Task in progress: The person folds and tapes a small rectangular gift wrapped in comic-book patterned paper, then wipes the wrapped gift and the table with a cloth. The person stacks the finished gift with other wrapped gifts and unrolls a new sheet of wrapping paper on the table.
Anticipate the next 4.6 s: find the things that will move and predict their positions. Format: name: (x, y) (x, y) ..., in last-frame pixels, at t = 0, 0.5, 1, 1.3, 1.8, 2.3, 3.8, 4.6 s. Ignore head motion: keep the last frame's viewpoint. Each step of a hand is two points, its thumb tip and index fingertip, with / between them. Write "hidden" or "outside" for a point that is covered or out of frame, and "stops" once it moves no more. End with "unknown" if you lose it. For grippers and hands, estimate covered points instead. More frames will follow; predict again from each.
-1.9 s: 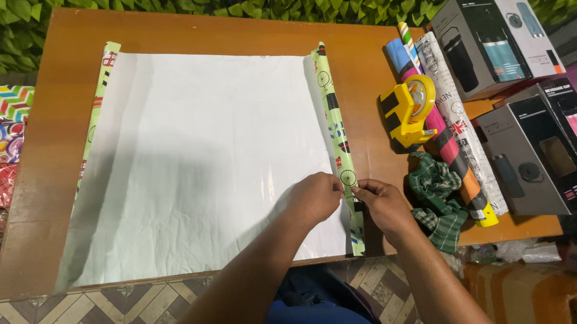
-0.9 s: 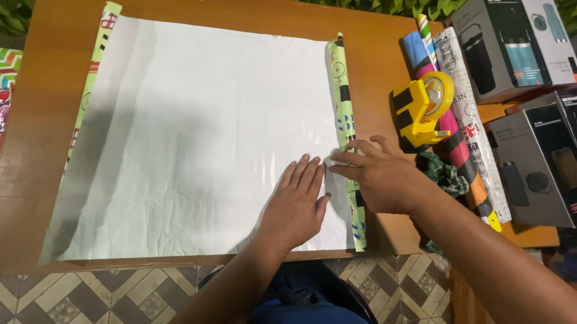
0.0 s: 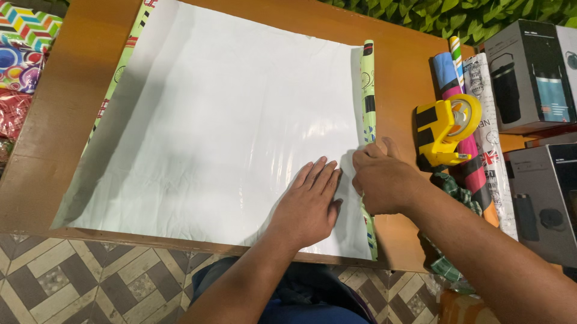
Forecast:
green patterned wrapping paper sheet with white back: (233, 135) (232, 136) (222, 134) (219, 131) (227, 130) (228, 129) (231, 129) (220, 129)
left hand: (336, 204)/(333, 170) (336, 204)/(333, 169) (321, 207)/(330, 176) (325, 212)/(341, 178) (331, 215)/(354, 194) (352, 217)/(365, 188) (362, 220)/(372, 190) (354, 222)/(364, 189)
right hand: (370, 198)/(369, 196) (363, 204)/(364, 199) (379, 210)/(381, 200) (340, 223)/(364, 199) (367, 220)/(381, 208) (371, 212)/(378, 208) (386, 200)/(389, 203) (380, 206)/(376, 202)

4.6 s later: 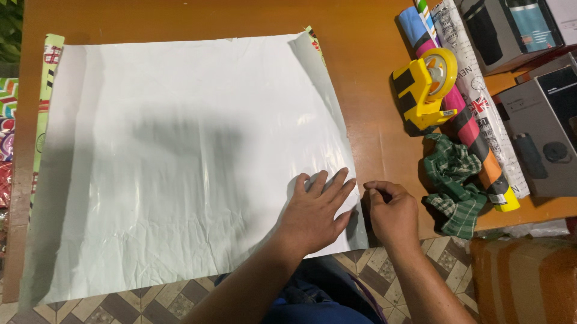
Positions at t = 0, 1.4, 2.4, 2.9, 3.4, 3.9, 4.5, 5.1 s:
green patterned wrapping paper sheet with white back: (191, 159) (193, 158) (192, 158) (194, 164) (181, 174) (168, 172) (181, 176) (191, 172)
green plaid cloth: (452, 184) (452, 184) (452, 184) (452, 184) (452, 184) (445, 175) (170, 199) (330, 135)
left hand: (350, 214)/(352, 179) (349, 214)/(352, 178) (349, 213)/(353, 177) (337, 216)/(335, 174) (252, 237)/(237, 199) (245, 236)/(224, 198) (216, 231)/(213, 199) (152, 243)/(119, 209)
right hand: (373, 190)/(369, 186) (366, 192)/(359, 186) (367, 194)/(359, 185) (365, 213)/(359, 191) (355, 214)/(356, 187) (422, 196)/(448, 181) (216, 238)/(211, 212) (339, 160)/(346, 153)

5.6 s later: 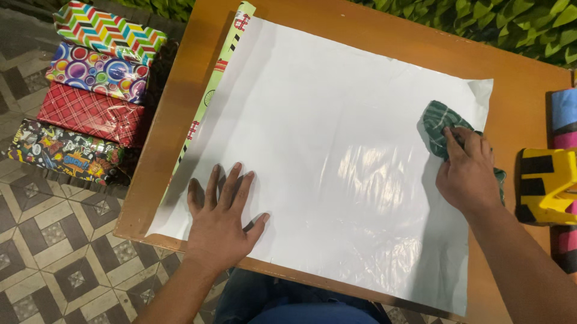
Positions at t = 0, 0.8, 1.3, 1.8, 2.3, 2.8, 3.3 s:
green patterned wrapping paper sheet with white back: (329, 162) (332, 166) (329, 163) (324, 161) (326, 161) (334, 154) (391, 180)
green plaid cloth: (453, 137) (464, 137) (474, 198) (466, 267) (465, 293) (475, 323) (431, 217)
left hand: (265, 216)/(248, 173) (264, 216)/(250, 174) (264, 216)/(248, 173) (264, 215)/(249, 172) (265, 215)/(250, 174) (279, 214)/(259, 171) (305, 232)/(291, 193)
right hand: (451, 161)/(447, 131) (453, 163)/(451, 137) (442, 218)/(436, 183) (438, 291)/(418, 246) (442, 313)/(416, 276) outside/(458, 302) (419, 241)/(405, 204)

